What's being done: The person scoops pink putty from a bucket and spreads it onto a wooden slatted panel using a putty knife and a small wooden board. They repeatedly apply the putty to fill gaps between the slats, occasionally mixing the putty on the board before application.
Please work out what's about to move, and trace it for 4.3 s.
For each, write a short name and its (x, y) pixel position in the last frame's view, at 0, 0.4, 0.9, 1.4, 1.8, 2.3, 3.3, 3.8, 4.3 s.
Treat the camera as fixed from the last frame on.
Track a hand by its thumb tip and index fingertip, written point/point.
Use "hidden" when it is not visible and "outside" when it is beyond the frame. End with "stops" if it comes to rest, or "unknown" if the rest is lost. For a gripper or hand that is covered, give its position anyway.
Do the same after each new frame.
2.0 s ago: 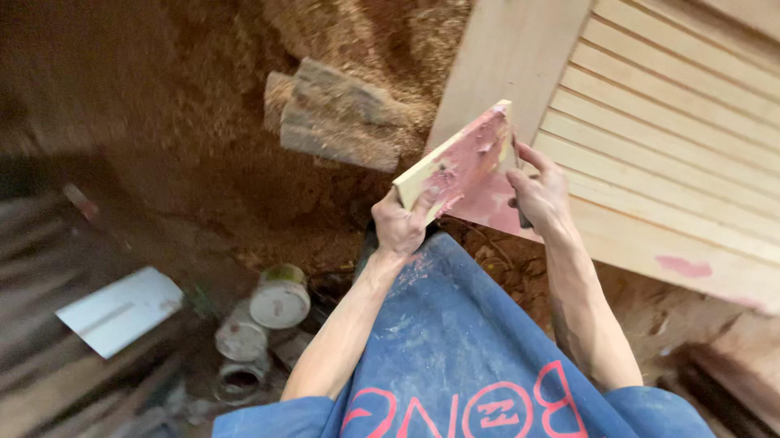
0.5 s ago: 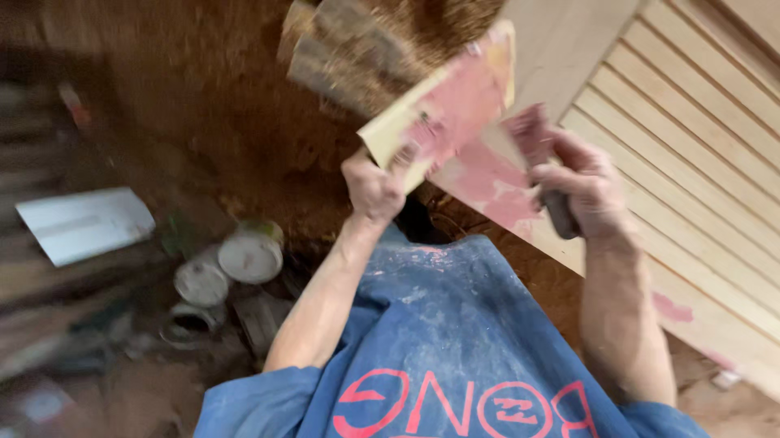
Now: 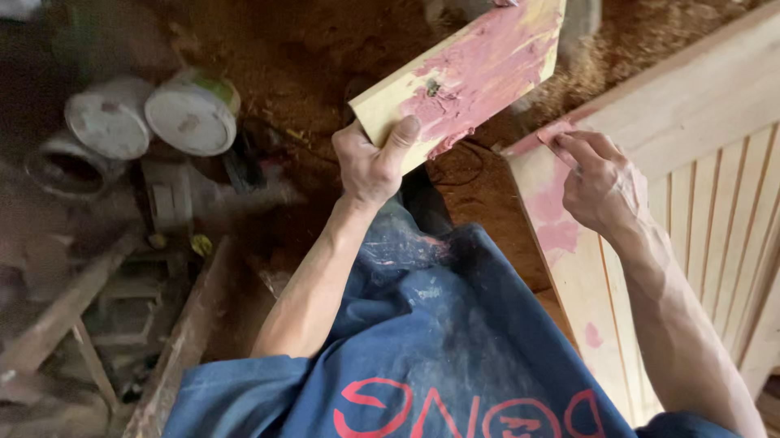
small putty-smeared wooden board: (466, 75) (459, 74) (473, 75) (486, 68) (483, 70) (475, 68) (461, 53) (471, 49) (498, 21)
black-handled putty knife: (563, 146) (656, 150) (657, 132) (605, 141) (666, 155) (637, 121) (577, 112) outside outside
left hand: (413, 122)/(410, 131) (411, 121)/(412, 122) (422, 120)/(424, 109) (432, 110)/(435, 106) (429, 112)/(431, 101) (421, 110)/(424, 110) (404, 96)/(407, 88) (411, 89)/(409, 74) (428, 52)/(426, 42)
right hand: (584, 171)/(562, 141) (635, 171)/(609, 164) (641, 157)/(609, 155) (634, 155)/(578, 135) (639, 176)/(610, 177) (621, 137)/(583, 146) (567, 133)/(537, 146) outside/(745, 18) outside

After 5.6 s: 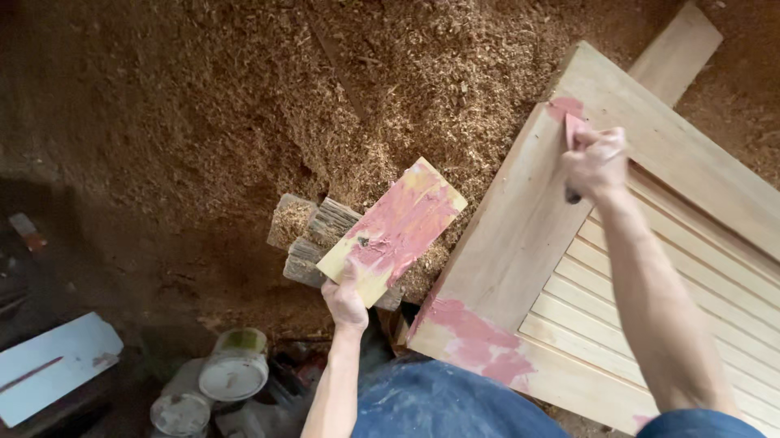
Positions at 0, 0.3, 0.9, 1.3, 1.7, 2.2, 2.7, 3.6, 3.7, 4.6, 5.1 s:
small putty-smeared wooden board: (392, 232) (389, 230) (373, 223) (378, 227) (418, 240) (438, 251) (419, 252) (399, 245) (397, 244) (397, 241) (392, 247)
black-handled putty knife: (575, 156) (574, 161) (600, 174) (550, 167) (613, 139) (582, 123) (575, 126) (558, 126) (594, 108) (548, 262) (526, 237)
left hand: (348, 258)/(354, 253) (345, 257)/(347, 247) (332, 244)/(334, 230) (337, 246)/(338, 229) (369, 250)/(371, 235) (396, 259)/(396, 248) (372, 264)/(371, 253) (352, 263)/(353, 255) (350, 267)/(350, 254) (348, 261)/(345, 249) (344, 266)/(345, 255)
right hand: (577, 150)/(569, 140) (577, 159)/(575, 157) (599, 171)/(594, 176) (557, 161)/(553, 161) (601, 152)/(567, 140) (588, 151)/(572, 114) (575, 120)/(567, 128) (552, 130)/(557, 139) (570, 122)/(576, 137) (544, 248)/(537, 240) (522, 234)/(517, 226)

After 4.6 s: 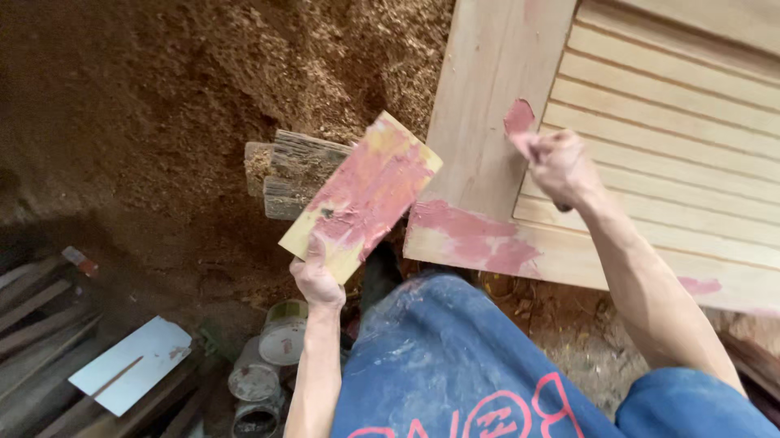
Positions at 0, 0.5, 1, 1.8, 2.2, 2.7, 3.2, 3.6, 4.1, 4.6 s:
small putty-smeared wooden board: (362, 198) (358, 207) (355, 201) (356, 211) (354, 208) (347, 203) (369, 205) (373, 207) (406, 193) (448, 196)
black-handled putty knife: (539, 168) (508, 146) (513, 172) (451, 204) (456, 204) (509, 228) (478, 250) (432, 264) (519, 254) (499, 263)
left hand: (312, 238)/(314, 222) (310, 244)/(316, 228) (307, 245)/(312, 229) (310, 249)/(311, 233) (307, 246)/(310, 229) (304, 244)/(308, 225) (324, 235)/(328, 221) (332, 233)/(331, 217) (369, 209)/(363, 199) (419, 203)/(419, 189)
right hand: (531, 153)/(521, 145) (501, 144)/(495, 136) (509, 163)/(505, 157) (456, 192)/(458, 182) (457, 194)/(455, 191) (508, 234)/(509, 216) (470, 254)/(479, 244) (432, 259)/(436, 243) (515, 259)/(520, 250) (494, 265)/(498, 253)

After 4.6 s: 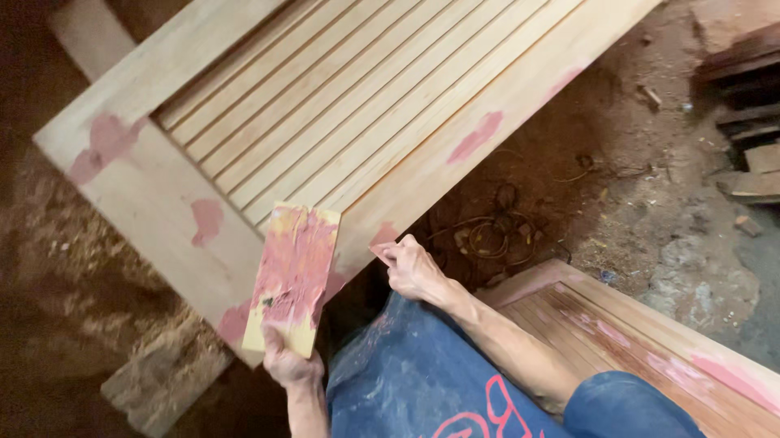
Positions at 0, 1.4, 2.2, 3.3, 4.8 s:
small putty-smeared wooden board: (292, 279) (293, 275) (282, 169) (430, 107) (380, 258)
black-handled putty knife: (390, 259) (396, 292) (339, 279) (411, 201) hidden
left hand: (262, 325)/(268, 302) (251, 330)/(254, 311) (216, 223)/(247, 214) (409, 52)/(401, 83) (400, 258)/(398, 233)
right hand: (388, 266)/(379, 256) (390, 277)/(391, 274) (329, 285)/(327, 261) (413, 186)/(404, 190) (321, 289)/(318, 278)

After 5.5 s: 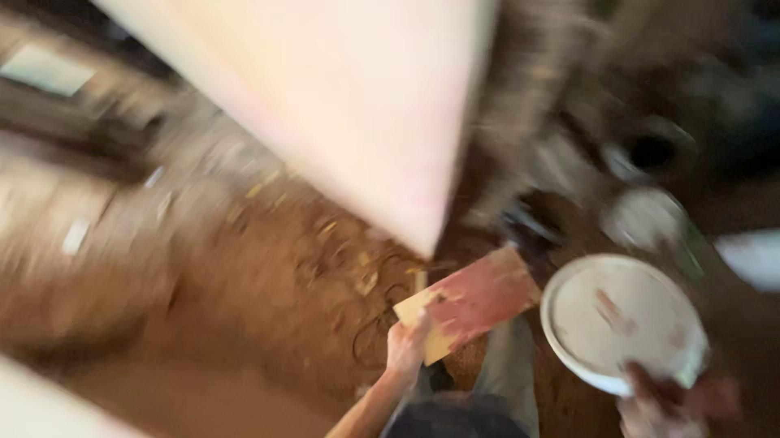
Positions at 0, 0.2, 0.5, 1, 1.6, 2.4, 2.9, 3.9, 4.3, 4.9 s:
small putty-smeared wooden board: (468, 303) (387, 297) (240, 431) outside outside outside stops
black-handled putty knife: (695, 398) (588, 432) outside outside outside outside outside outside outside outside
white putty bucket with green label: (619, 331) (547, 290) (353, 332) outside outside outside outside outside outside outside
round white bucket lid: (624, 321) (552, 280) (348, 319) outside outside outside outside outside stops
left hand: (423, 312)/(433, 319) (320, 335)/(341, 330) outside outside outside outside outside outside outside outside
right hand: (608, 335)/(620, 351) (508, 271)/(526, 280) (351, 316)/(367, 313) outside outside outside outside outside outside outside

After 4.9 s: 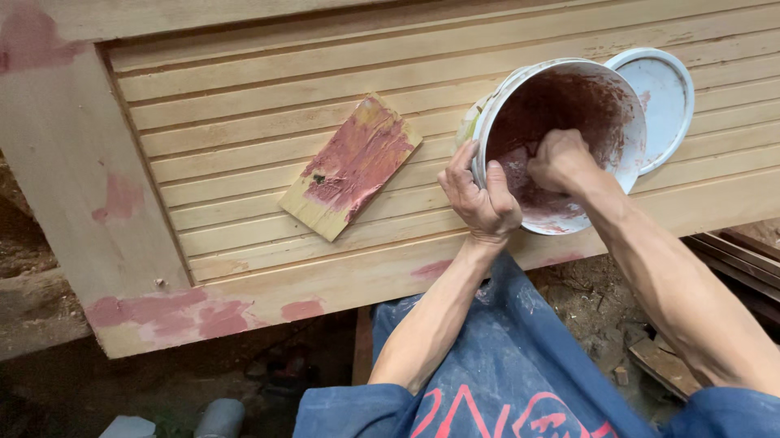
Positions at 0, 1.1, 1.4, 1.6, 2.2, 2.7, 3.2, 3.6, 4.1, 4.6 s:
black-handled putty knife: (524, 161) (535, 155) (529, 147) (524, 148) (534, 156) (500, 183) (551, 159) (535, 153) (526, 169) (524, 159)
white putty bucket with green label: (555, 146) (569, 149) (568, 146) (570, 146) (569, 145) (572, 144) (577, 142) (580, 141) (579, 147) (578, 152)
left hand: (493, 168)/(474, 143) (494, 169)/(475, 134) (493, 164)/(474, 132) (492, 165)/(478, 132) (493, 165)/(477, 129) (498, 168)/(480, 133) (502, 170)/(484, 133) (504, 170)/(489, 133) stops
right hand: (532, 161)/(547, 162) (539, 188)/(528, 177) (553, 169)/(533, 137) (543, 172)/(518, 146) (557, 170)/(527, 156) (515, 186)/(502, 179) (569, 175)/(551, 167) (548, 158)/(535, 153) (536, 188)/(537, 180) (529, 174)/(533, 156)

